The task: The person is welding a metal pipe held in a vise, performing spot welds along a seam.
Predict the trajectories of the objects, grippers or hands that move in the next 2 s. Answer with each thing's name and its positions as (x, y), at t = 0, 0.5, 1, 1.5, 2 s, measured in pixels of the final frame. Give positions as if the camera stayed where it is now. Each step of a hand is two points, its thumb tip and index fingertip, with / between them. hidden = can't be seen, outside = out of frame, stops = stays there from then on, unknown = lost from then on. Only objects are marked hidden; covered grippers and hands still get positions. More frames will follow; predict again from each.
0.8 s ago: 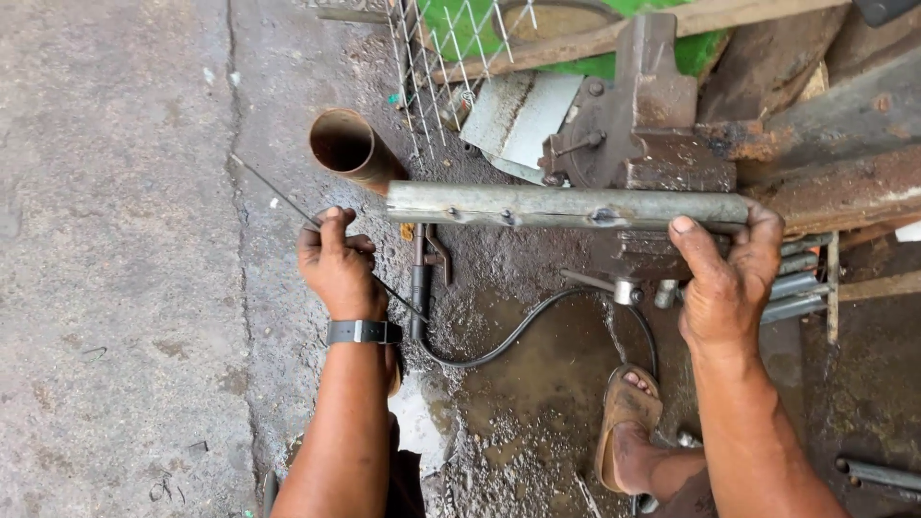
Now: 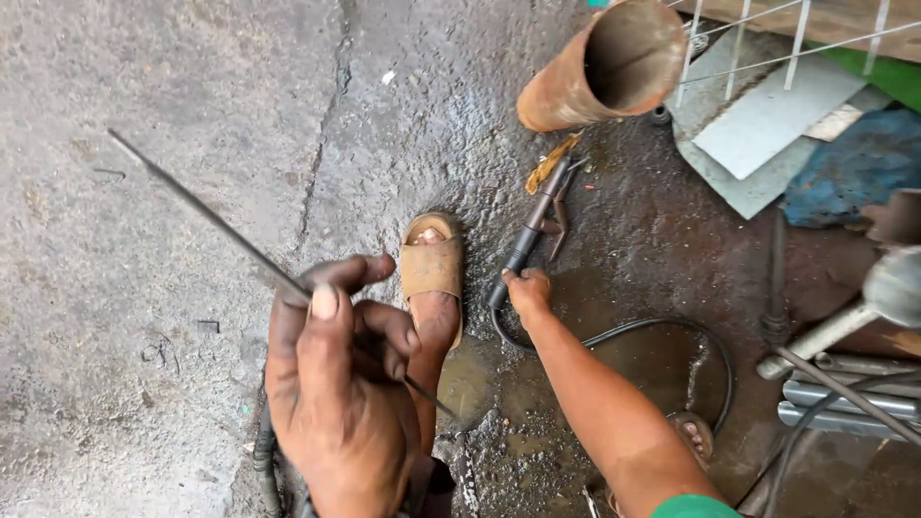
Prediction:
thin welding rod: (283, 276) (338, 295) (424, 293) (567, 288) (651, 286)
electrode holder with black handle and cable: (535, 227) (540, 235) (701, 485) outside outside
left hand: (327, 298)/(359, 275) (374, 309)/(398, 292) (438, 275)/(461, 272) (578, 274)/(591, 274) (653, 318)/(645, 326)
right hand: (505, 270)/(516, 276) (522, 274)/(537, 273) outside outside outside/(865, 514)

